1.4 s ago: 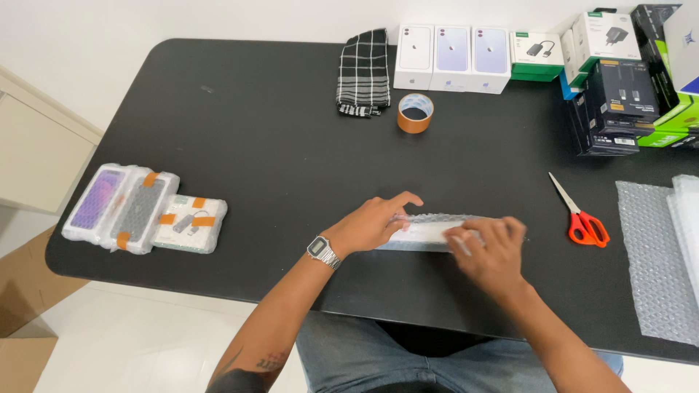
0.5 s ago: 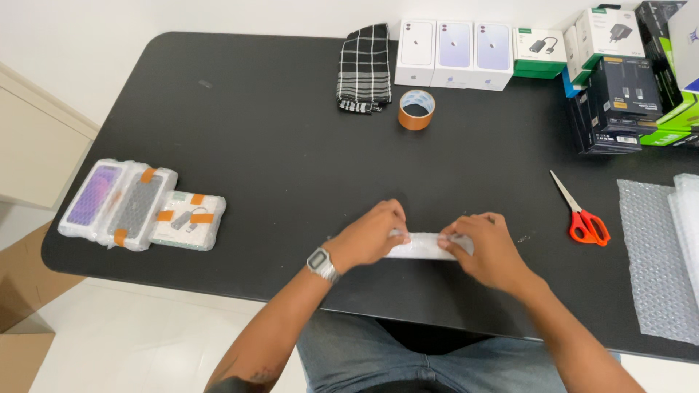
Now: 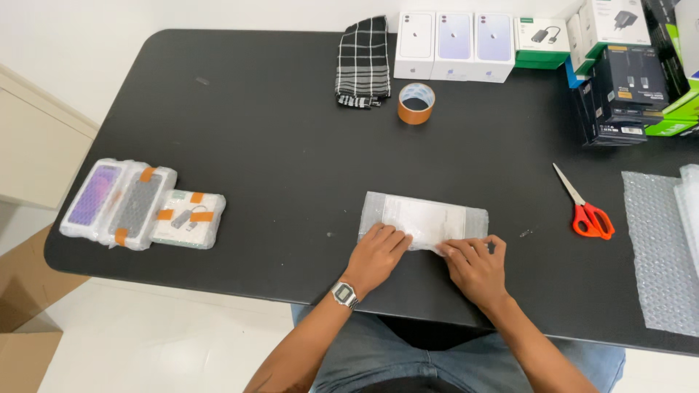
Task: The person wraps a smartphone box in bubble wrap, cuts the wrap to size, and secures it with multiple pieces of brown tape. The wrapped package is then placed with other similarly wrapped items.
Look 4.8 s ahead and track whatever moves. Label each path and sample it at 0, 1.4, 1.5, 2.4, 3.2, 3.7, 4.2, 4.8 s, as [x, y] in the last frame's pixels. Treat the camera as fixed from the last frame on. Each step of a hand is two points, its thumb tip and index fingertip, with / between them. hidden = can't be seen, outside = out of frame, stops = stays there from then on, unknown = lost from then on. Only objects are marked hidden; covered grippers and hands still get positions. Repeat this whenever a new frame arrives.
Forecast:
brown tape roll: [415, 104] [415, 104] [415, 104] [462, 194] [482, 239] [480, 241] [473, 241] [466, 241]
left hand: [409, 247]/[407, 243] [410, 160]/[403, 155] [415, 133]/[408, 110] [461, 234]/[455, 167] [476, 271]/[481, 203] [478, 269]/[487, 210] [476, 259]/[476, 210] [466, 254]/[460, 217]
right hand: [446, 249]/[441, 247] [474, 204]/[476, 205] [467, 185]/[473, 184] [474, 213]/[477, 202] [487, 242]/[492, 212] [484, 224]/[485, 224] [484, 212]/[490, 219] [479, 213]/[483, 212]

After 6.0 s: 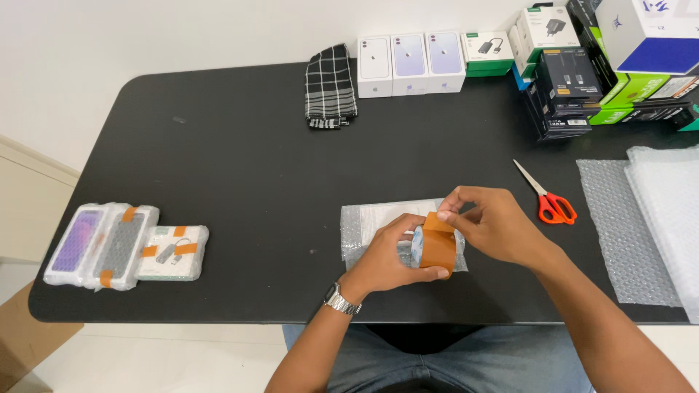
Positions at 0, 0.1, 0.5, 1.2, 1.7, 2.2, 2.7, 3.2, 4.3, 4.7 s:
brown tape roll: [434, 249] [433, 250] [448, 262] [461, 268] [454, 265] [420, 262] [420, 266] [419, 272] [520, 232] [508, 227]
red-handled scissors: [546, 196] [546, 196] [546, 196] [546, 196] [545, 199] [511, 245] [483, 247] [492, 244] [554, 238] [549, 239]
strip of brown tape: hidden hidden hidden hidden hidden hidden hidden [430, 229] [525, 211] [553, 206]
left hand: [447, 279]/[435, 227] [445, 280]/[434, 227] [448, 287]/[438, 219] [458, 296]/[461, 227] [448, 288]/[455, 221] [416, 290]/[422, 217] [416, 295]/[422, 222] [415, 299]/[424, 224] [522, 252]/[548, 207] [541, 261]/[547, 203]
right hand: [445, 220]/[440, 217] [445, 219]/[441, 215] [457, 227]/[451, 225] [537, 194]/[542, 178] [553, 216]/[566, 212] [530, 291]/[509, 248] [497, 294]/[490, 256] [508, 284]/[505, 256] [548, 258]/[561, 245] [549, 258]/[560, 239]

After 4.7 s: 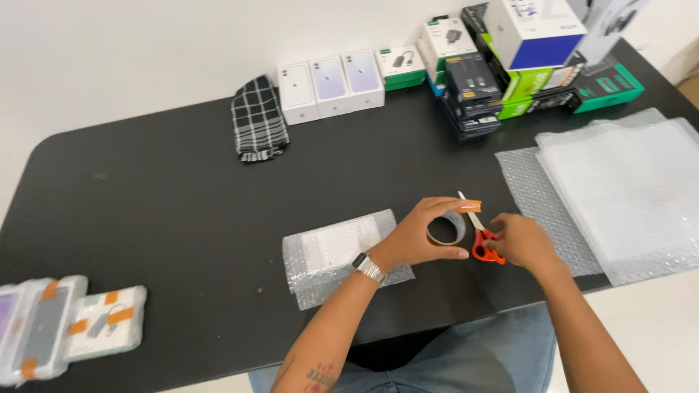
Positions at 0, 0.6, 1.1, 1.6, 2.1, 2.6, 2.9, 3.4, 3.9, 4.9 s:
white smartphone box: [342, 243] [342, 243] [341, 244] [346, 246] [346, 246] [346, 245] [348, 242] [336, 230] [340, 215] [343, 215]
small bubble wrap sheet: [346, 259] [346, 259] [345, 259] [349, 260] [347, 260] [348, 259] [349, 249] [334, 231] [338, 215] [348, 249]
red-handled scissors: [482, 233] [465, 235] stops
strip of brown tape: [469, 206] [392, 235] [371, 231] [359, 268] [358, 267] [354, 269] [353, 245] [340, 197] [342, 177] [376, 259]
left hand: [466, 261]/[465, 203] [375, 298]/[376, 242] [333, 279]/[337, 256] [341, 277]/[348, 250] [340, 273]/[350, 249] [338, 271]/[350, 245] [338, 265]/[348, 234] [330, 226]/[340, 220] [328, 227]/[333, 206] [326, 226]/[331, 213]
right hand: [485, 250]/[493, 231] [398, 236]/[398, 237] [388, 264]/[381, 233] [377, 293]/[364, 268] [369, 291]/[359, 266] [370, 282]/[356, 271] [369, 260]/[360, 246] [354, 217]/[358, 208] [356, 198]/[349, 175] [374, 266]/[378, 254]

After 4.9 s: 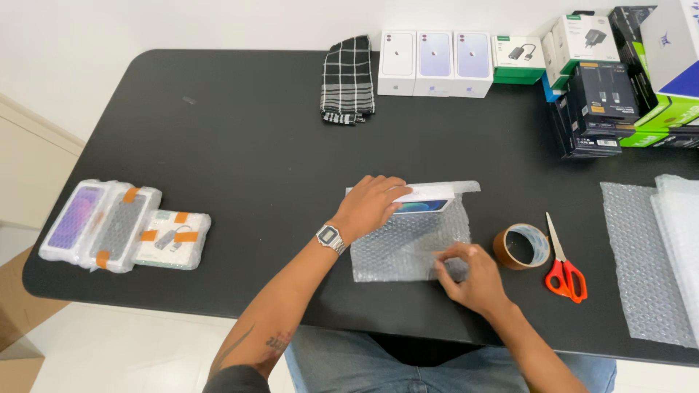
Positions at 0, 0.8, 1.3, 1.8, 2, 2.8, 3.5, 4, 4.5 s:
white smartphone box: [415, 200] [410, 199] [410, 200] [410, 199] [414, 201] [414, 200] [409, 226] [409, 230] [410, 232]
small bubble wrap sheet: [413, 236] [413, 238] [411, 235] [413, 207] [414, 201] [414, 199] [409, 227] [409, 236] [410, 235]
strip of brown tape: [440, 254] [440, 194] [425, 269] [433, 205] [430, 179] [434, 159] [431, 230] [430, 250] [434, 258]
left hand: [398, 206]/[405, 195] [399, 202]/[406, 200] [405, 206]/[405, 199] [428, 227]/[404, 204] [414, 215]/[405, 199] [404, 195]/[403, 202] [400, 246]/[410, 233] [400, 263]/[400, 259] [394, 265]/[398, 258]
right hand: [436, 261]/[444, 250] [439, 202]/[440, 196] [426, 279]/[427, 271] [434, 219]/[437, 205] [430, 193]/[436, 172] [433, 195]/[444, 157] [434, 245]/[439, 237] [436, 260]/[438, 252] [435, 262]/[438, 258]

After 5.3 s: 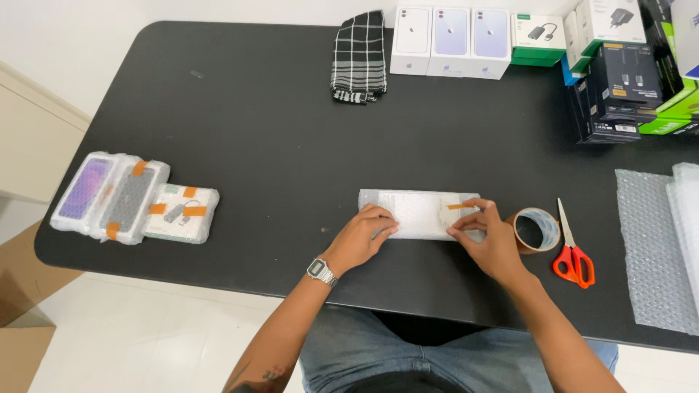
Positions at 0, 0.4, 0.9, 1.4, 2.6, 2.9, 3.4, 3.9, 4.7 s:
white smartphone box: [419, 215] [419, 215] [417, 214] [414, 212] [415, 213] [417, 213] [417, 212] [425, 235] [436, 229]
small bubble wrap sheet: [419, 215] [419, 215] [418, 214] [415, 212] [418, 213] [419, 214] [420, 213] [425, 236] [435, 232]
strip of brown tape: [458, 206] [463, 194] [461, 189] [442, 203] [418, 217] [419, 219] [419, 218] [435, 231] [446, 229]
left hand: [394, 230]/[399, 228] [385, 227]/[401, 226] [403, 227]/[404, 221] [401, 232]/[412, 226] [401, 236]/[414, 226] [400, 235]/[416, 217] [417, 214]/[417, 195] [404, 243]/[398, 235] [436, 214]/[434, 207]
right hand: [452, 234]/[465, 207] [448, 229]/[474, 193] [451, 231]/[474, 190] [446, 225]/[453, 192] [424, 227]/[422, 189] [423, 215]/[423, 192] [428, 258]/[434, 260] [443, 242]/[451, 224] [520, 248]/[546, 231]

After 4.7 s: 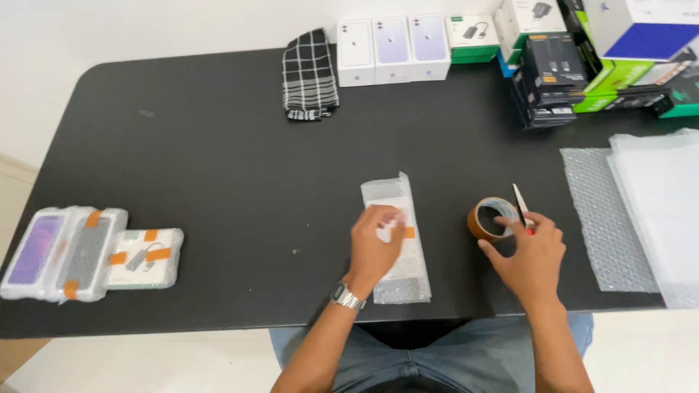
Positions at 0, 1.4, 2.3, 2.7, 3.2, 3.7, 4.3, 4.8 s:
brown tape roll: [494, 219] [485, 262] [480, 260] [474, 258] [493, 270] [479, 265] [440, 259] [422, 258]
red-handled scissors: [525, 217] [525, 217] [525, 217] [525, 217] [525, 217] [525, 217] [518, 233] [499, 242]
left hand: [399, 218]/[396, 212] [489, 302]/[488, 231] [493, 301]/[478, 238] [488, 297]/[470, 236] [494, 292]/[519, 243] [475, 290]/[492, 228] [436, 286]/[452, 218] [421, 285]/[435, 217]
right hand: [484, 237]/[504, 218] [496, 244]/[498, 242] [501, 235]/[502, 236] [498, 232]/[494, 232] [516, 234]/[515, 192] [540, 228]/[543, 206] [534, 252]/[516, 234] [514, 286]/[494, 243]

